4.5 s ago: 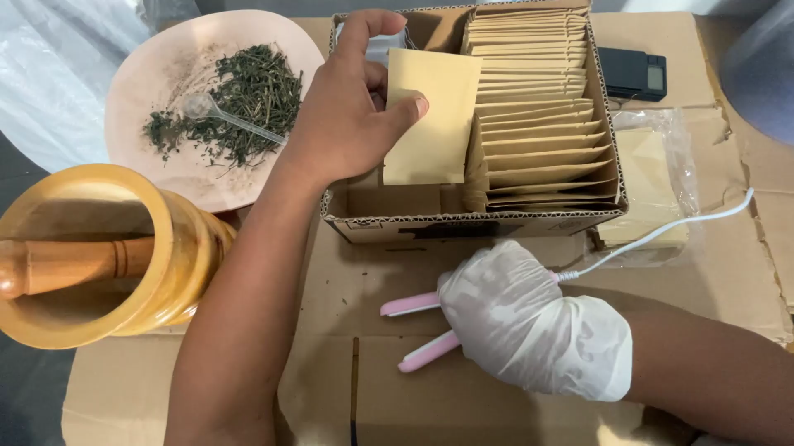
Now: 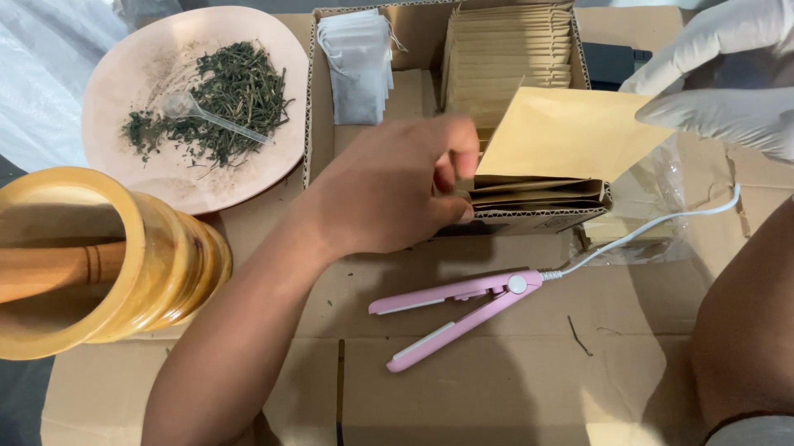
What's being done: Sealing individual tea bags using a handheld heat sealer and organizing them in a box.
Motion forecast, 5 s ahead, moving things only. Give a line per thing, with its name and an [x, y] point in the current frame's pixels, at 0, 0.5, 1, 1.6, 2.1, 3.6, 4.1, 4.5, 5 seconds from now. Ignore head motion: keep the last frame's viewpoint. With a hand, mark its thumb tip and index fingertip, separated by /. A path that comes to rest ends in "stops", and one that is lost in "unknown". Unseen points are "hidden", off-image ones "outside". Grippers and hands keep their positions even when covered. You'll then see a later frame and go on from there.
kraft paper envelope: hidden hidden [549, 168] [524, 198] [520, 199] hidden hidden hidden hidden
left hand: [469, 211]/[457, 178] [461, 203]/[467, 176] [439, 189]/[465, 160] [488, 206]/[494, 179] [465, 193]/[477, 201] [470, 233]/[473, 146] [485, 254]/[475, 179] [482, 263]/[480, 146] [487, 259]/[484, 138]

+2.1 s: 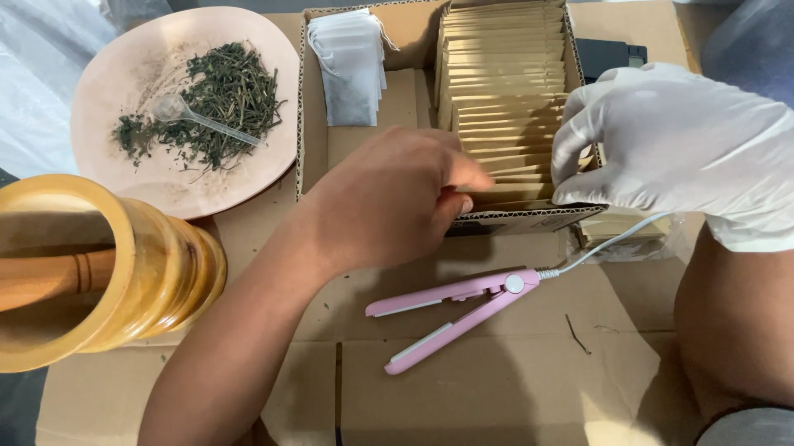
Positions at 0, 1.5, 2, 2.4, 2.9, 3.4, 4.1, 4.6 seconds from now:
left hand: [459, 193]/[471, 201] [465, 234]/[466, 146] [480, 255]/[469, 179] [477, 263]/[473, 145] [482, 259]/[477, 137] [480, 251]/[470, 122] [393, 137]/[404, 118] [357, 135]/[337, 141]
right hand: [564, 190]/[566, 194] [554, 131]/[538, 109] [553, 143]/[524, 111] [547, 146]/[518, 119] [547, 147]/[516, 120] [534, 152]/[498, 131] [495, 185]/[451, 114] [479, 181]/[437, 127]

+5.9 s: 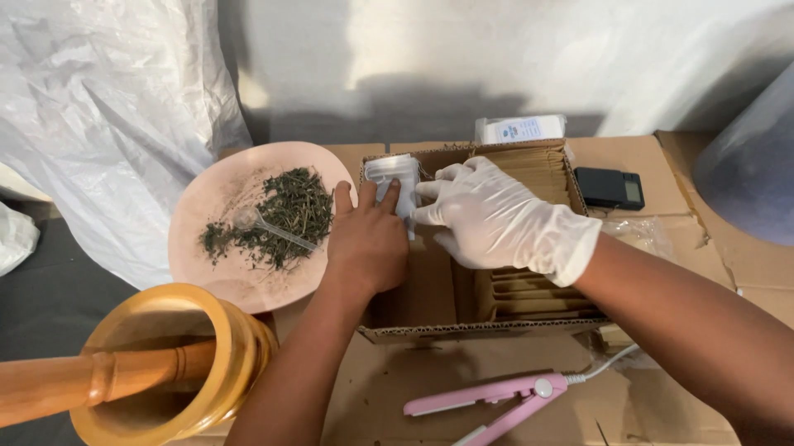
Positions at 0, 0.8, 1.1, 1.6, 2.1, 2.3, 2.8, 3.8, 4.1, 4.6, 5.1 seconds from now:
white drawstring tea bag: [399, 198] [399, 198] [399, 198] [399, 198] [404, 202] [400, 194] [402, 189] [400, 168] [400, 162] [404, 155] [428, 141]
left hand: [399, 248]/[398, 237] [401, 233]/[396, 211] [399, 237]/[394, 232] [393, 236]/[392, 237] [400, 246]/[392, 231] [395, 238]/[398, 218] [397, 238]/[393, 227] [397, 237]/[399, 213] [399, 236]/[406, 200] [396, 237]/[395, 232] [410, 225]/[408, 224]
right hand: [432, 237]/[411, 221] [426, 241]/[430, 233] [436, 234]/[411, 222] [430, 257]/[425, 247] [423, 247]/[440, 236] [421, 243]/[431, 229] [425, 222]/[399, 210] [400, 175]/[406, 153] [411, 162]/[403, 139] [433, 155]/[413, 139] [452, 149]/[460, 88]

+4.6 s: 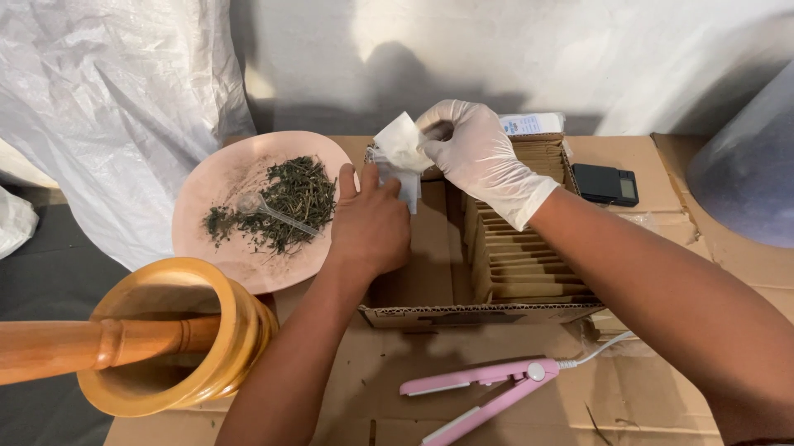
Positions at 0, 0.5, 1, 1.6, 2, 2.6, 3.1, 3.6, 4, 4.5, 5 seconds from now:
pink handheld heat sealer: [485, 388] [485, 388] [485, 388] [485, 388] [485, 388] [485, 388] [485, 388] [485, 388] [485, 388] [485, 388] [471, 412]
white drawstring tea bag: [404, 145] [427, 128] [461, 180] [487, 222] [454, 223] [460, 231] [449, 229] [455, 229] [450, 236] stops
left hand: [394, 227]/[393, 223] [408, 215]/[406, 214] [462, 235]/[445, 158] [458, 219]/[417, 236] [449, 226]/[425, 245] [452, 231]/[436, 239] [446, 228]/[437, 214] [445, 232]/[425, 238] [434, 229]/[421, 239] [431, 237]/[416, 242] [434, 237]/[420, 240]
right hand: [432, 148]/[414, 131] [451, 139]/[460, 82] [488, 199]/[501, 143] [502, 217]/[539, 233] [476, 224]/[494, 222] [478, 224]/[510, 240] [483, 221]/[488, 232] [485, 221]/[493, 185] [486, 230]/[489, 189] [496, 394]/[481, 350] [493, 412]/[480, 395]

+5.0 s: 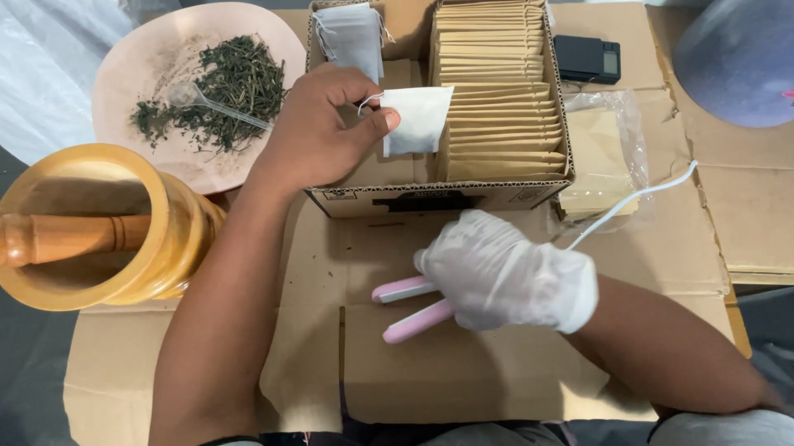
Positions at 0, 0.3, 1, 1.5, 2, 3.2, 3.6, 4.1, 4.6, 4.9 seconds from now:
pink handheld heat sealer: [440, 299] [544, 223] [469, 90] [458, 79] [451, 86] [448, 90] stops
left hand: [396, 113]/[380, 120] [400, 119]/[380, 125] [389, 111]/[387, 106] [384, 116]/[389, 93] [387, 113]/[380, 115] [391, 111]/[375, 123] [390, 112]/[377, 122] [389, 113]/[368, 123] stops
right hand: [462, 297]/[450, 283] [529, 247]/[519, 232] [450, 140]/[446, 36] [450, 109]/[431, 37] [426, 117]/[431, 51] [425, 110]/[429, 64] [429, 109]/[428, 63] [422, 116]/[428, 60] [425, 114]/[430, 61] [434, 109]/[430, 63]

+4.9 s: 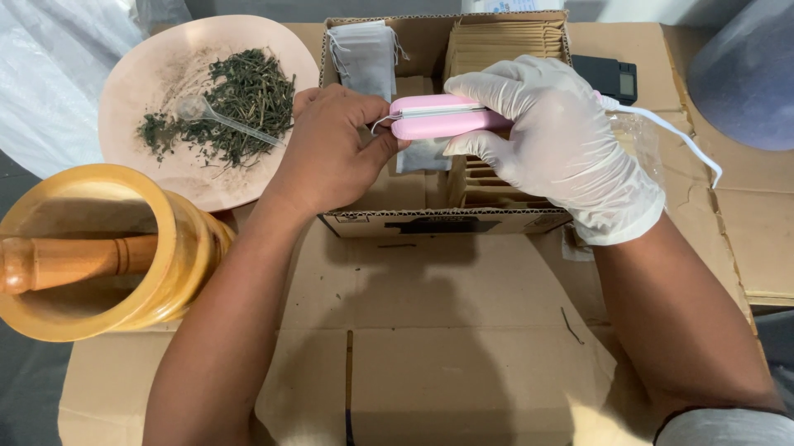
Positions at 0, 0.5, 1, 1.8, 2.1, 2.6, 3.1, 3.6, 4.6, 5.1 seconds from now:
left hand: [408, 134]/[385, 146] [408, 134]/[390, 145] [418, 154]/[413, 111] [410, 133]/[405, 107] [411, 136]/[410, 114] [408, 129]/[400, 84] [448, 153]/[384, 104] [426, 137]/[383, 133] [428, 127]/[367, 136] [427, 121]/[378, 122]
right hand: [454, 133]/[452, 87] [452, 134]/[453, 87] [459, 128]/[452, 98] [428, 132]/[451, 70] [435, 123]/[472, 122] [435, 118]/[474, 125] [440, 121]/[477, 124] [433, 123]/[474, 126] [437, 120]/[479, 128] [439, 110]/[480, 118]

